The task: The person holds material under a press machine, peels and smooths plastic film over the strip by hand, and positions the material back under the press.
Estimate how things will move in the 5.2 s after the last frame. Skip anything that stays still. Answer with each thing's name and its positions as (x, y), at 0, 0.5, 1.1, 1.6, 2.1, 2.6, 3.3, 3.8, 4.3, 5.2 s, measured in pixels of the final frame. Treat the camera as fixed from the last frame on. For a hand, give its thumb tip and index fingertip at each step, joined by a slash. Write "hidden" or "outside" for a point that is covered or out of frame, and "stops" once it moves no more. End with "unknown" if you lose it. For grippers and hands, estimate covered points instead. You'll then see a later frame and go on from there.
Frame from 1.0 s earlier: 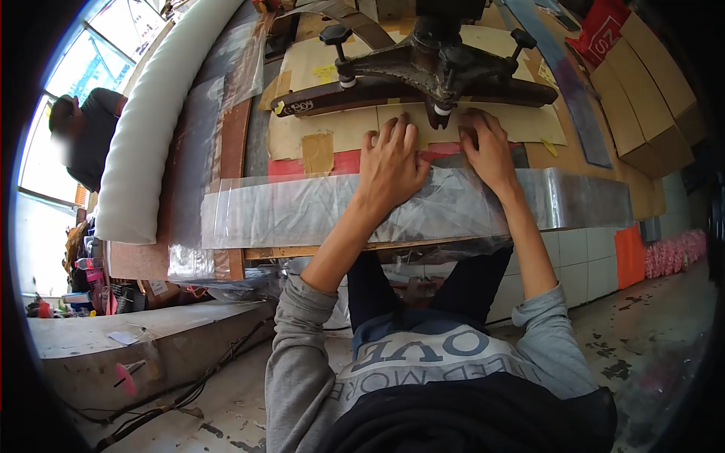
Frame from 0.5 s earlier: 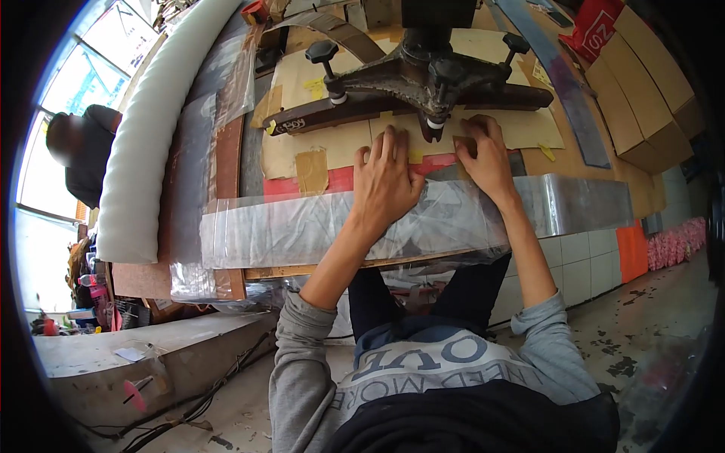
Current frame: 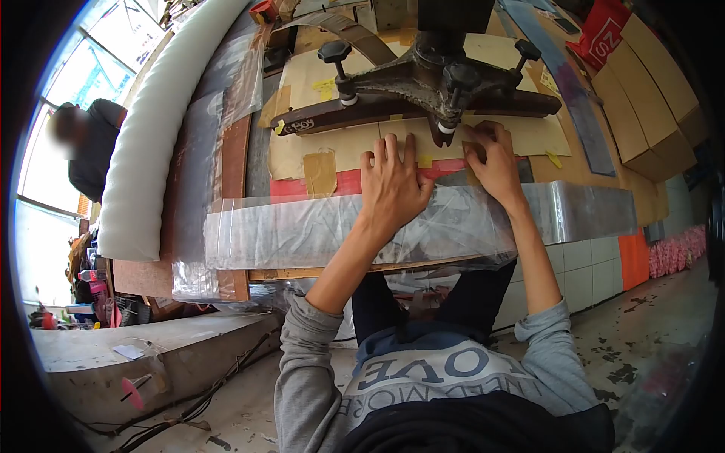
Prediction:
right hand: (471, 149)/(468, 128) (470, 150)/(463, 132) (468, 151)/(460, 131) (467, 151)/(460, 130) (461, 151)/(458, 132) stops

